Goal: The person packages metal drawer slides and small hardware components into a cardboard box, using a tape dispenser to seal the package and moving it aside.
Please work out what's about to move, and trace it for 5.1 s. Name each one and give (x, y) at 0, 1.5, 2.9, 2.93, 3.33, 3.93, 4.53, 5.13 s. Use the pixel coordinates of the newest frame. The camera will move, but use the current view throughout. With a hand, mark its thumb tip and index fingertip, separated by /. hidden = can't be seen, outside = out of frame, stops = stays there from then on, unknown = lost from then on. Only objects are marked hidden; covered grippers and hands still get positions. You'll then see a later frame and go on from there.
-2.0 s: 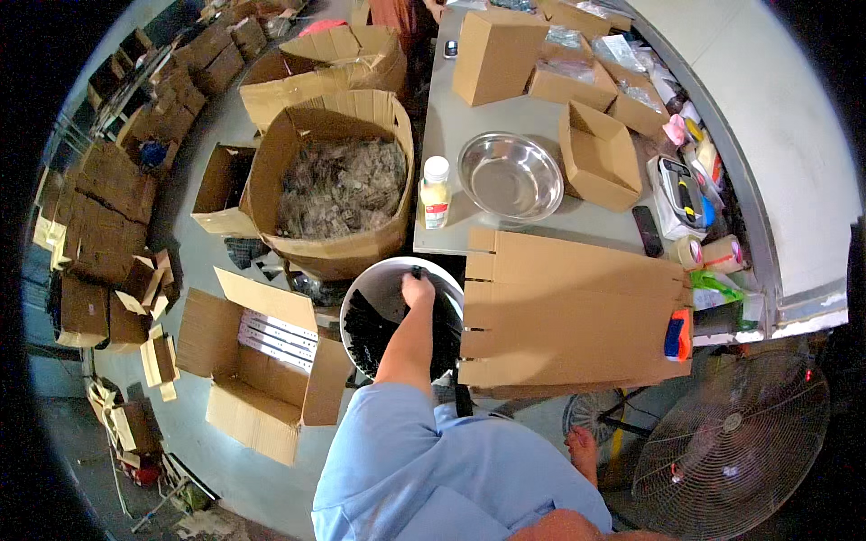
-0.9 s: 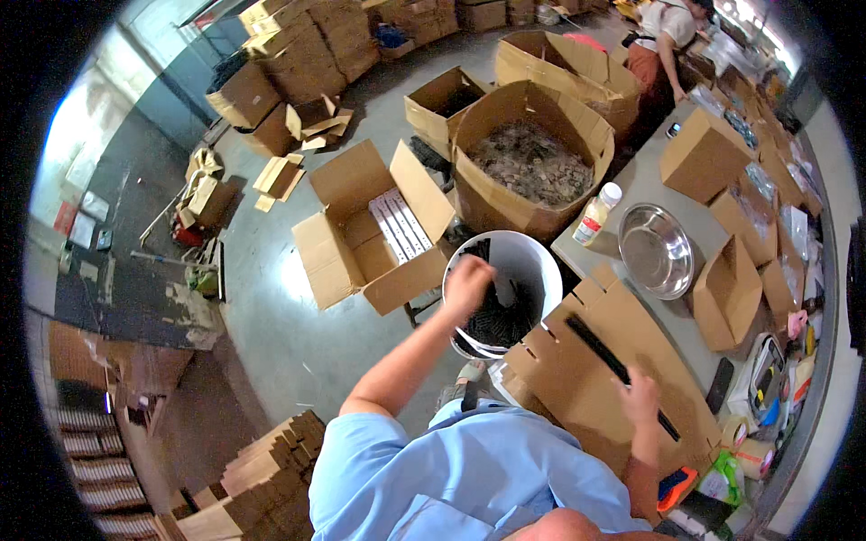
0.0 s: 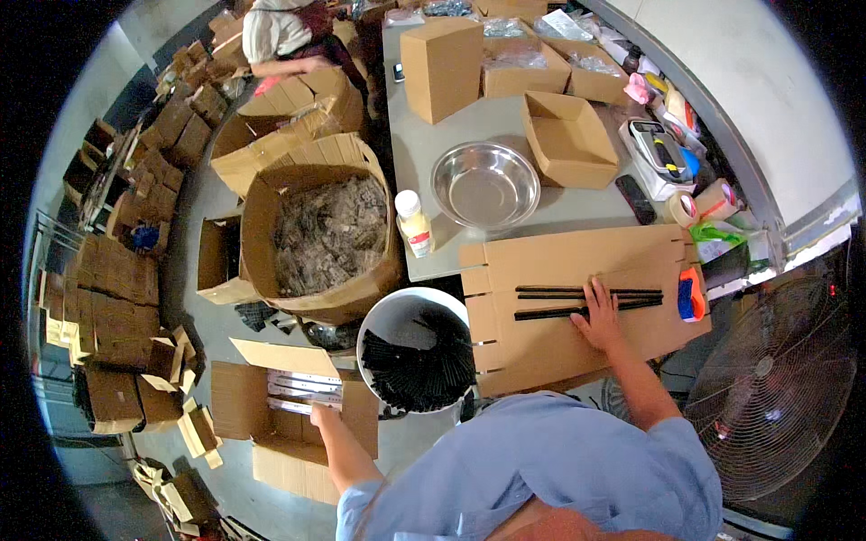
white metal drawer slides: (303, 403) (546, 278) (560, 280) stops
orange and blue tape dispenser: (691, 293) (626, 207) (611, 204) stops
bag of black casters: hidden (486, 192) (488, 196) (486, 196) (549, 189) (636, 300) (627, 299) (633, 287)
left hand: (308, 396)/(319, 395) (501, 308)/(493, 288) (529, 305)/(511, 282) (530, 305)/(512, 282) (531, 306)/(514, 284) (524, 304)/(512, 284) (524, 302)/(512, 285) (525, 299)/(506, 278)
right hand: (575, 316)/(589, 284) (622, 228)/(618, 231) (500, 214)/(486, 186) (499, 214)/(484, 188) (561, 209)/(560, 184) (634, 327)/(640, 299) (625, 326)/(625, 297) (629, 313)/(634, 293)

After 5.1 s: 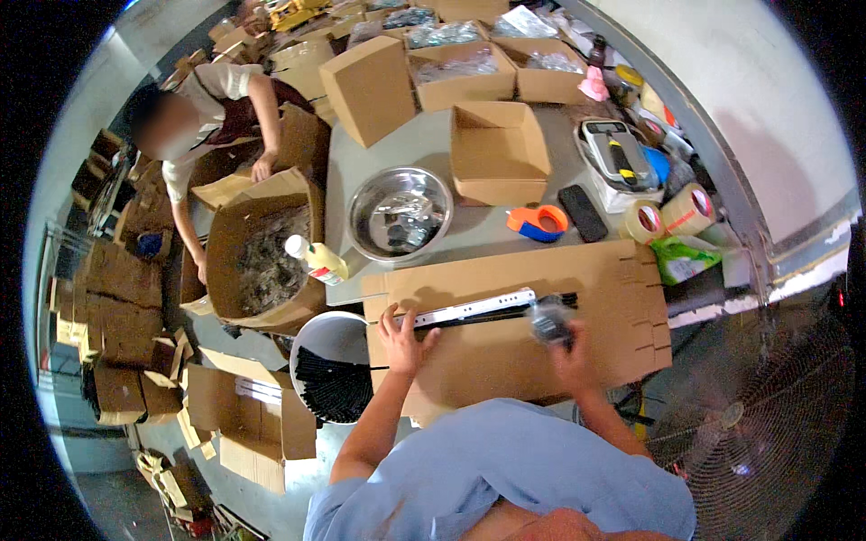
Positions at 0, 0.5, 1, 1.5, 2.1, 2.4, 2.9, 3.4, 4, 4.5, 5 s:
bag of black casters: (407, 222) (419, 220) (434, 236) (557, 337) (603, 301) (608, 303) stops
small clear bag of metal fittings: hidden hidden (441, 203) (478, 356) (458, 367) (465, 367) (470, 367) (476, 362) (504, 371) (510, 362) (506, 363)
left hand: (434, 328)/(412, 308) (433, 240)/(416, 208) (435, 249)/(432, 228) (468, 365)/(463, 359) (443, 342)/(439, 339) (456, 356)/(438, 345) (486, 404)/(477, 357) (485, 379)/(483, 363) (482, 351)/(490, 348) (472, 401)/(482, 361) (460, 399)/(481, 359)
right hand: (552, 349)/(560, 325) (587, 323)/(598, 303) (509, 320)/(527, 282) (554, 346)/(556, 310) (596, 328)/(598, 278) (602, 294)/(610, 280) (592, 311)/(604, 286) (578, 317)/(591, 294) (504, 371)/(508, 347) (525, 361)/(527, 350) (521, 382)/(521, 355)

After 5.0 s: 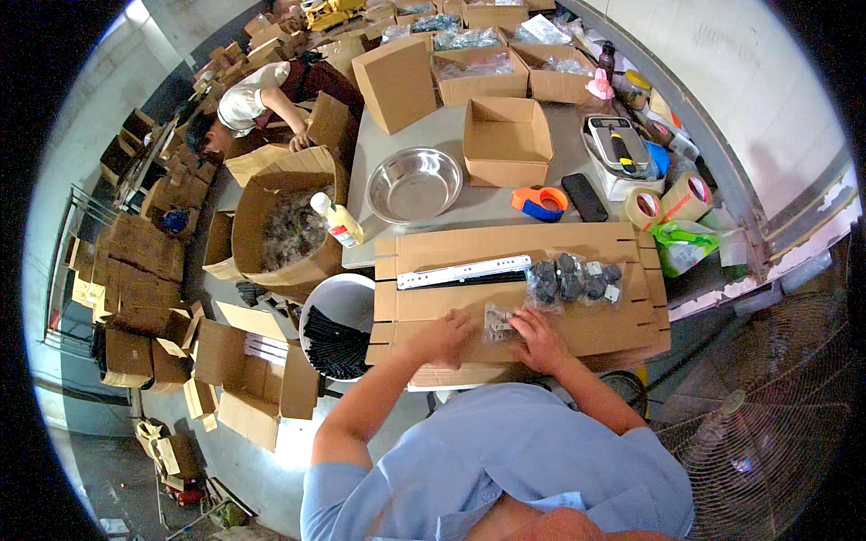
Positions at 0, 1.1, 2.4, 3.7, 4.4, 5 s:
small clear bag of metal fittings: (499, 323) (495, 321) (495, 325) (495, 325) (495, 325) (520, 325)
bunch of black handles: hidden hidden (423, 188) (585, 257) (578, 266) (578, 266)
left hand: (455, 363)/(478, 324) (460, 348)/(478, 322) (427, 197)/(408, 191) (566, 270)/(562, 263) (539, 310)/(550, 275) (502, 348)/(524, 330)
right hand: (515, 349)/(516, 321) (518, 344)/(498, 310) (523, 368)/(513, 319) (516, 354)/(504, 313) (506, 353)/(499, 317) (459, 186)/(459, 194)

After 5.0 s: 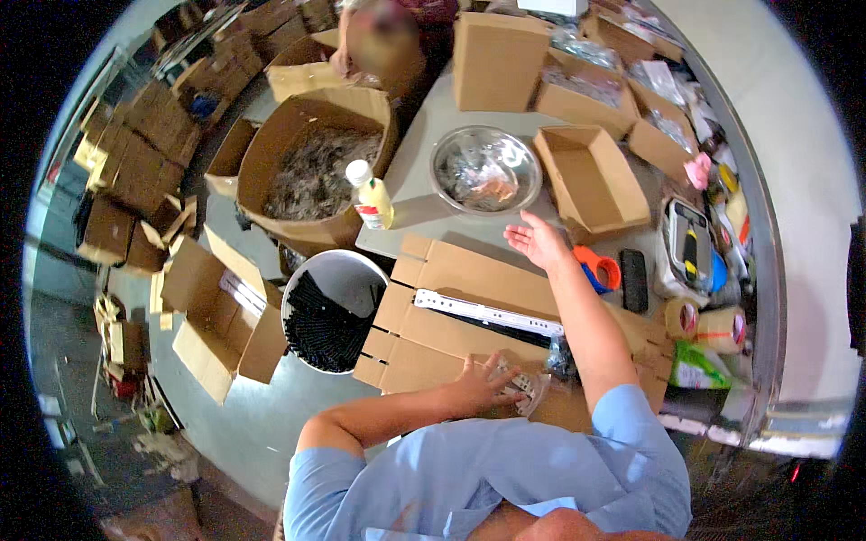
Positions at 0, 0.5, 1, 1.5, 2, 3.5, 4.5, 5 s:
small clear bag of metal fittings: (522, 388) (536, 372) hidden hidden hidden hidden hidden hidden
stainless steel bowl: (486, 170) (502, 197) (510, 290) (560, 300) (515, 186) (505, 187) stops
pile of clear hardware bags: (483, 176) (497, 197) (498, 308) (489, 332) (502, 340) (508, 335) hidden hidden
slotted cardboard box blank: (514, 338) (510, 331) (519, 340) (509, 343) (505, 338) (524, 350) (533, 363) (532, 378)
left hand: (495, 403)/(523, 395) (498, 393)/(517, 375) (504, 392)/(507, 372) (503, 404)/(487, 381) (465, 319)/(457, 325) (453, 339)/(479, 269) (457, 361)/(501, 313) (486, 374)/(523, 332)
right hand: (523, 213)/(518, 219) (533, 238)/(530, 227) (560, 320)/(560, 315) (612, 340)/(625, 315) (541, 215)/(538, 213) (562, 389)/(598, 335) (569, 409)/(593, 358) (574, 416)/(600, 365)

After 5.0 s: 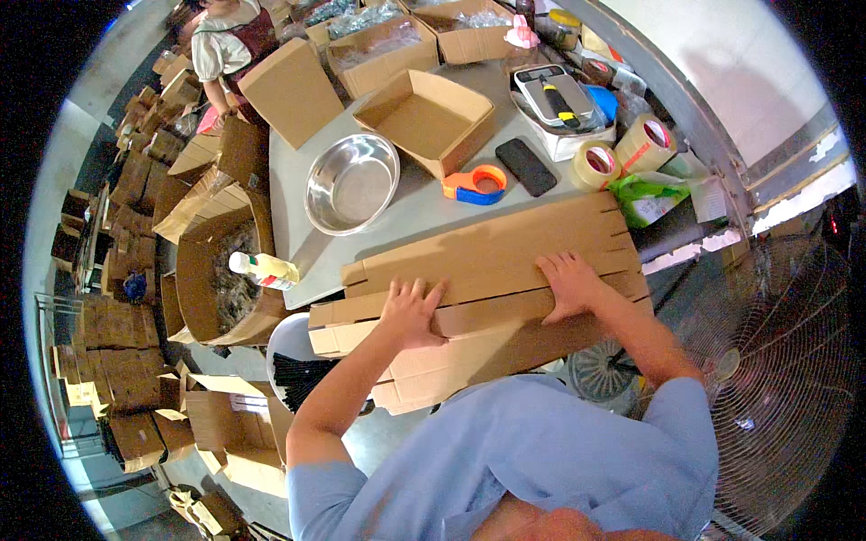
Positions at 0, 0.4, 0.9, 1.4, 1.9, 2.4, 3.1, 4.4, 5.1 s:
orange and blue tape dispenser: (475, 185) (475, 185) (475, 185) (475, 185) (473, 185) (476, 187) (476, 187) (562, 246) (579, 348)
pile of clear hardware bags: hidden (479, 312) hidden hidden hidden (399, 324) (399, 324) hidden hidden
slotted cardboard box blank: (480, 316) (489, 312) (479, 312) (477, 321) (464, 323) (472, 318) (472, 318) (466, 321) (475, 323)
left hand: (441, 339)/(444, 285) (458, 352)/(459, 289) (511, 326)/(502, 270) (533, 325)/(534, 274) (538, 315)/(542, 278) (508, 343)/(497, 272) (508, 339)/(496, 270) (533, 329)/(544, 296) (533, 329)/(544, 294)
right hand: (552, 322)/(541, 262) (551, 325)/(532, 260) (531, 321)/(509, 265) (560, 315)/(546, 264) (475, 215)/(466, 200) (547, 302)/(546, 288) (534, 307)/(526, 280) (557, 234)/(543, 217) (582, 356)/(579, 323)

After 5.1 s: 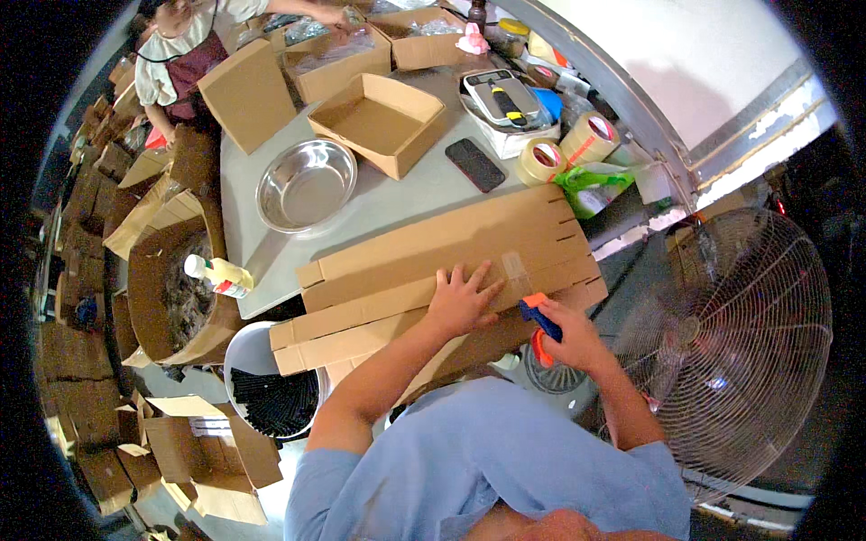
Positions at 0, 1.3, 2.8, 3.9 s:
orange and blue tape dispenser: (544, 326) (551, 348) (442, 318) (457, 309)
slotted cardboard box blank: (436, 315) (429, 303) (406, 305) (382, 312)
left hand: (493, 316)/(501, 281) (502, 314)/(519, 271) (410, 330)/(402, 288) (323, 326)/(307, 344)
right hand: (547, 334)/(540, 303) (559, 347)/(545, 326) (434, 326)/(430, 302) (309, 324)/(314, 319)

